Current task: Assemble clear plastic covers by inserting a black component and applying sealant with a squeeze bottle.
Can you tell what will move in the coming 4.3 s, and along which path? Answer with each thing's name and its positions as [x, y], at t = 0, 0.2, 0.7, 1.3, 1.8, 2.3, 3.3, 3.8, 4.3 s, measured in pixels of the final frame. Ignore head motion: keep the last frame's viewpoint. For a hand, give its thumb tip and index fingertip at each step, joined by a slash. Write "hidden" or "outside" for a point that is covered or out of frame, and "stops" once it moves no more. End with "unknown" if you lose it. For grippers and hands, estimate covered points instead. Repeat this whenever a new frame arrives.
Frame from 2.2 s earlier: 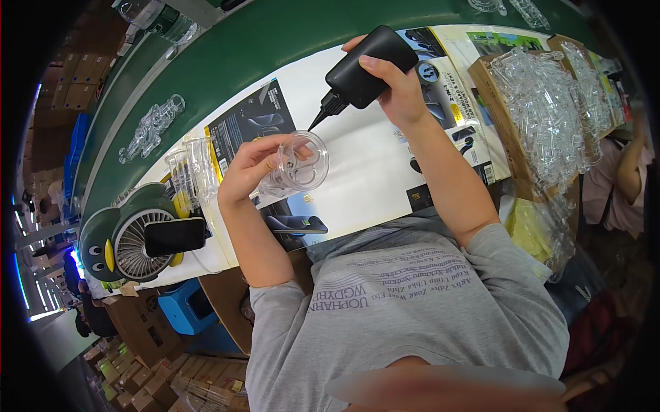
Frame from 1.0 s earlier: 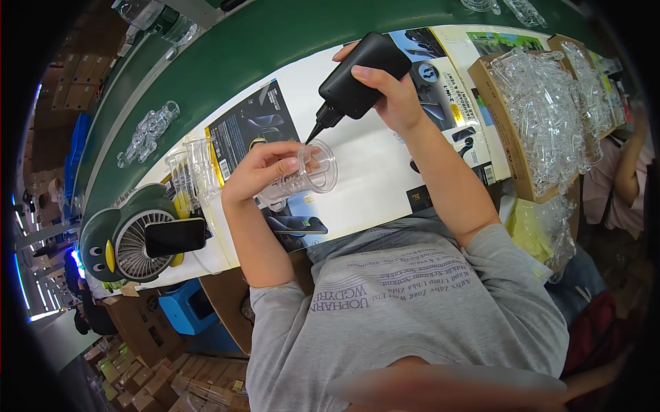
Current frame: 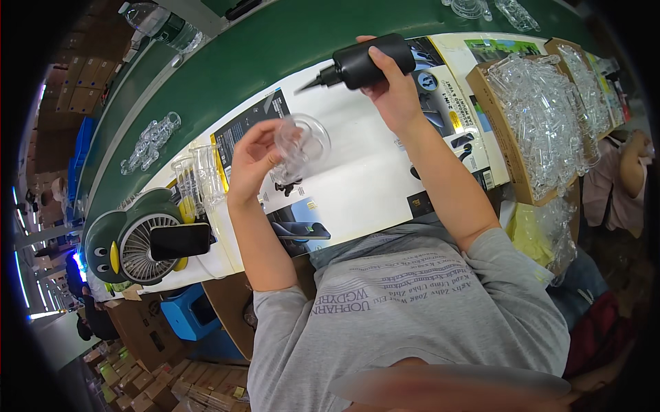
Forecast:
black squeeze bottle: [369, 62] [346, 59] [329, 87] stops
clear plastic figure legs with round rim: [300, 149] [269, 124] [272, 119] outside outside [337, 57] [314, 138] [318, 153] [319, 154]
clear plastic figure torso with arms: [468, 7] [468, 7] [468, 7] [468, 7] outside [259, 59] [217, 149] [238, 144] [240, 144]
left hand: [286, 155]/[289, 127] [257, 127]/[248, 106] [253, 127]/[238, 110] [254, 117]/[243, 101] [268, 118]/[265, 103] [250, 113]/[259, 97] [184, 149]/[199, 123] [184, 145]/[200, 116] [186, 145]/[202, 116]
right hand: [370, 56]/[358, 43] [348, 72]/[348, 44] [331, 102]/[314, 73] outside outside [342, 75]/[334, 68] [325, 151]/[313, 138] [316, 162]/[324, 159] [319, 166]/[325, 160]

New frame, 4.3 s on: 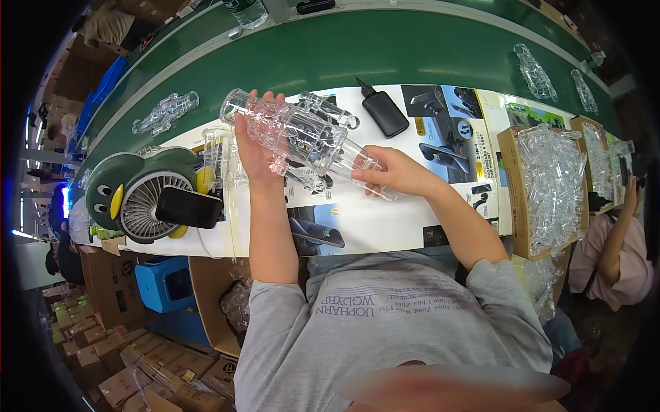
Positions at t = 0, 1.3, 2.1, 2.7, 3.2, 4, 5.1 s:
black squeeze bottle: [385, 112] [385, 112] [385, 112] [385, 112] [383, 112] [424, 80] [423, 122]
clear plastic figure legs with round rim: [361, 166] [312, 275] [255, 38] [246, 59] [240, 66] stops
clear plastic figure torso with arms: [292, 132] [250, 231] [317, 37] [313, 54] [302, 57] stops
clear plastic figure legs with round rim: [238, 152] [238, 152] hidden hidden [240, 140] [278, 106] [317, 109]
left hand: [234, 114]/[257, 93] [375, 222]/[332, 124] [339, 58]/[352, 32] [309, 73]/[311, 44] [253, 151]/[247, 122] [288, 111]/[264, 89] [342, 126]/[314, 92]
right hand: [355, 177]/[359, 173] [363, 195]/[359, 160] [391, 130]/[391, 109] [396, 126]/[392, 109] [405, 108]/[388, 91] [406, 94]/[426, 58] [423, 120]/[417, 97]

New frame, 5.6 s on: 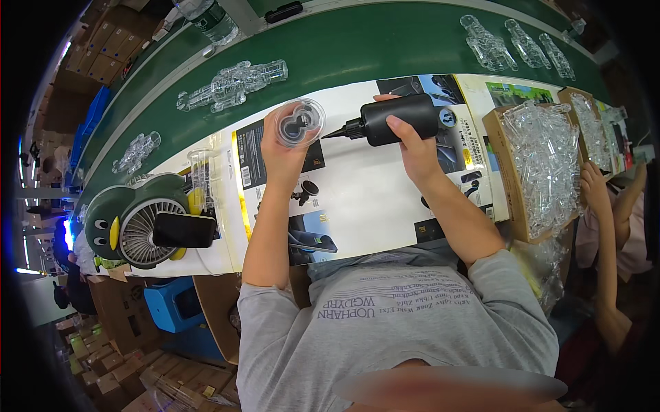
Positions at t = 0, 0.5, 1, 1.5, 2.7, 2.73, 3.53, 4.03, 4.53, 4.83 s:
black squeeze bottle: [396, 121] [394, 121] [395, 119] [401, 117] [405, 114] [405, 114] [409, 111] [410, 114] [410, 118] [405, 122]
clear plastic figure legs with round rim: [299, 124] [300, 125] [301, 126] [302, 126] [302, 119] [302, 119] [305, 135] [304, 155] [301, 166] [300, 180]
left hand: [317, 128]/[299, 108] [317, 128]/[298, 108] [320, 130]/[299, 108] [315, 130]/[300, 106] [297, 130]/[286, 105] [297, 130]/[287, 105] [295, 133]/[299, 114] [296, 145]/[292, 130] [294, 146]/[292, 142] [296, 161]/[295, 157]
right hand: [391, 121]/[386, 97] [389, 123]/[381, 100] [390, 121]/[384, 99] [394, 119]/[388, 96] [398, 115]/[392, 93] [398, 115]/[392, 93] [404, 111]/[395, 88] [406, 115]/[394, 90] [406, 121]/[392, 94] [404, 127]/[386, 100]

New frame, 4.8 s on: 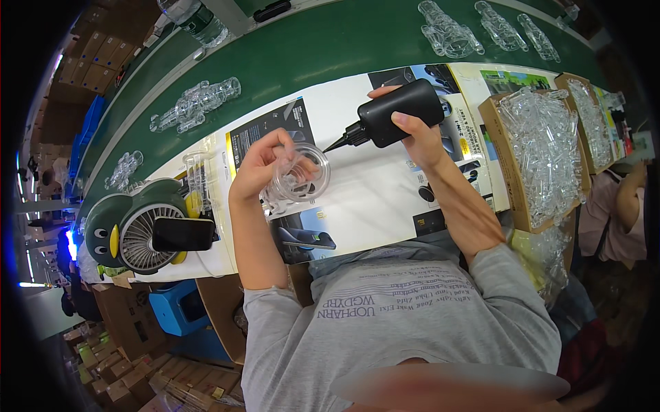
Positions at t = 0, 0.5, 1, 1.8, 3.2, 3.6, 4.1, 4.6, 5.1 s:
black squeeze bottle: [398, 114] [395, 119] [390, 125] [367, 93] [358, 97] [370, 84] [376, 112] [367, 129] [368, 127]
clear plastic figure legs with round rim: [295, 178] [302, 194] [305, 201] [300, 130] [274, 118] [270, 120] stops
left hand: [290, 159]/[288, 155] [300, 176]/[298, 172] [310, 184]/[307, 178] [287, 127]/[278, 119] [293, 123]/[271, 101] [294, 125]/[264, 100] [285, 119]/[260, 101] stops
right hand: [397, 119]/[378, 92] [392, 126]/[371, 101] [387, 132]/[365, 108] [380, 114]/[358, 86] [354, 117]/[354, 85] [379, 88]/[375, 71] [383, 113]/[378, 90] [372, 134]/[366, 109] [373, 132]/[367, 108]

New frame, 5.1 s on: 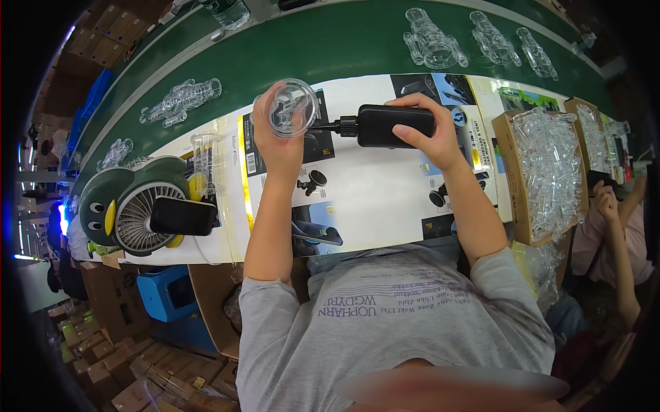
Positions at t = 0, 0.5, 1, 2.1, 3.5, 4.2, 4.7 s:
black squeeze bottle: [393, 127] [396, 122] [389, 89] [366, 101] stops
clear plastic figure legs with round rim: [289, 109] [288, 111] [261, 103] [425, 38] [349, 133] [346, 148] [347, 148]
clear plastic figure torso with arms: [432, 42] [432, 42] [432, 42] [432, 42] [240, 119] [271, 120] [274, 118]
left hand: [303, 107]/[280, 88] [301, 108]/[278, 89] [285, 101]/[263, 88] [307, 98]/[308, 81] [219, 111]/[238, 90] [225, 106]/[245, 83] [226, 107]/[246, 82]
right hand: [396, 132]/[391, 108] [398, 125]/[394, 103] [392, 105]/[390, 80] [424, 41]/[418, 39] [362, 154]/[358, 128] [347, 168]/[348, 148] [348, 169]/[347, 150]

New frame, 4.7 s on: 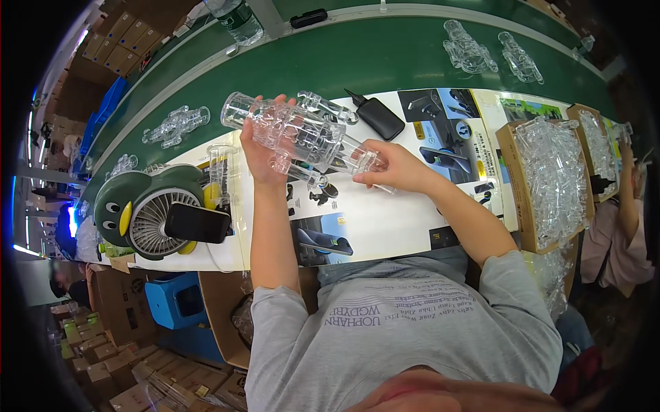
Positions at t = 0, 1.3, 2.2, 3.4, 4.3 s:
black squeeze bottle: [379, 118] [379, 118] [379, 118] [419, 93] [420, 120]
clear plastic figure legs with round rim: [358, 162] [362, 201] [222, 97] [210, 103] [210, 103]
clear plastic figure torso with arms: [290, 131] [298, 191] [272, 78] [256, 87] [256, 87]
clear plastic figure legs with round rim: [219, 173] [219, 173] [219, 173] [241, 156] [326, 131]
left hand: [244, 119]/[263, 97] [379, 216]/[313, 131] [298, 83]/[303, 59] [248, 152]/[224, 133] [344, 139]/[313, 110]
right hand: [359, 182]/[358, 164] [379, 179]/[378, 149] [384, 132]/[383, 107] [424, 91]/[424, 87] [418, 114]/[414, 100]

